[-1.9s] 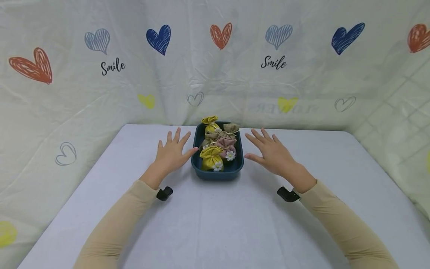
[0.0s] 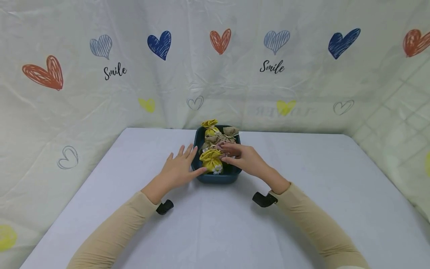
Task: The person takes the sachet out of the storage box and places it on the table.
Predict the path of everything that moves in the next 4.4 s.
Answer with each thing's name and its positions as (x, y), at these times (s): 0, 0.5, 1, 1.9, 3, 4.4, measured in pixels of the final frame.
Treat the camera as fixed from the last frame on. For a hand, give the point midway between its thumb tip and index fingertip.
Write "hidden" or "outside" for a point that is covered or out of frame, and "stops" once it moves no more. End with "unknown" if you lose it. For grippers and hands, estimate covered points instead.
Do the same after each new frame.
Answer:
yellow sachet: (212, 161) (212, 161) (212, 162) (212, 163) (215, 159) (232, 155)
right hand: (227, 153) (223, 154) (222, 156) (222, 157) (225, 148) (245, 142)

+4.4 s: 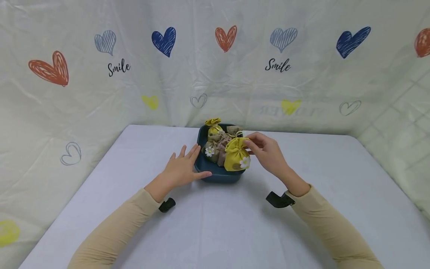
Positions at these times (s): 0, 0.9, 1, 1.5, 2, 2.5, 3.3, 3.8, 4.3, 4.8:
yellow sachet: (236, 155) (255, 151) (256, 150) (267, 150) (280, 149) (286, 149) (295, 149) (298, 149) stops
right hand: (249, 142) (270, 137) (271, 137) (283, 137) (297, 136) (302, 137) (310, 136) (312, 136) stops

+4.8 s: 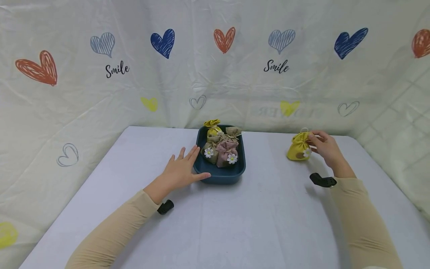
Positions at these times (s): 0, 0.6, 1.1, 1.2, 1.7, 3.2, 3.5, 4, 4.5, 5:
right hand: (313, 135) (314, 134) (320, 133) (322, 133) (326, 132) (294, 134) (285, 133) (270, 133) (254, 140) (246, 143)

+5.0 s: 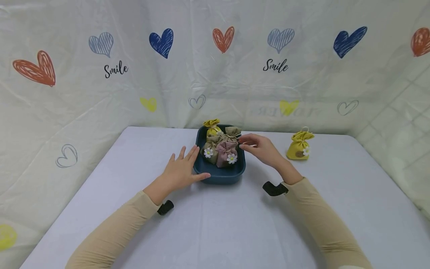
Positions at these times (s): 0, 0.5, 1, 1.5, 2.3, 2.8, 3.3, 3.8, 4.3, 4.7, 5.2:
pink sachet: (226, 153) (226, 153) (226, 153) (226, 153) (227, 152) (228, 150) (232, 144) (240, 142) (252, 140) (260, 141) (271, 141)
right hand: (245, 143) (240, 143) (239, 145) (238, 145) (237, 141) (237, 138) (245, 130) (254, 127) (267, 125) (275, 127) (287, 127)

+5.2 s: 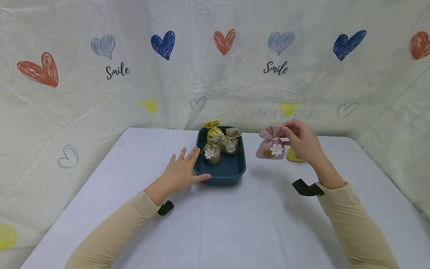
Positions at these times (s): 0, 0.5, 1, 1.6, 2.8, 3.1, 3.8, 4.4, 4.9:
pink sachet: (271, 143) (281, 143) (292, 144) (303, 147) (323, 150) (328, 150) stops
right hand: (288, 129) (299, 129) (311, 129) (323, 132) (346, 135) (351, 135) (353, 141) (350, 139) (348, 140)

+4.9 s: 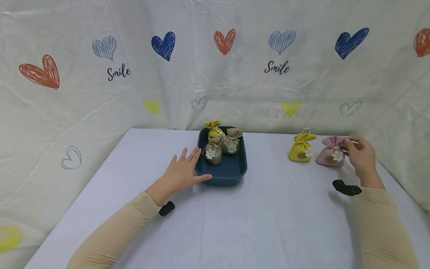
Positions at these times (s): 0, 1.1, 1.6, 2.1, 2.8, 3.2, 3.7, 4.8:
right hand: (351, 139) (365, 135) (363, 129) (350, 126) (313, 126) (281, 134) (255, 141) (230, 141)

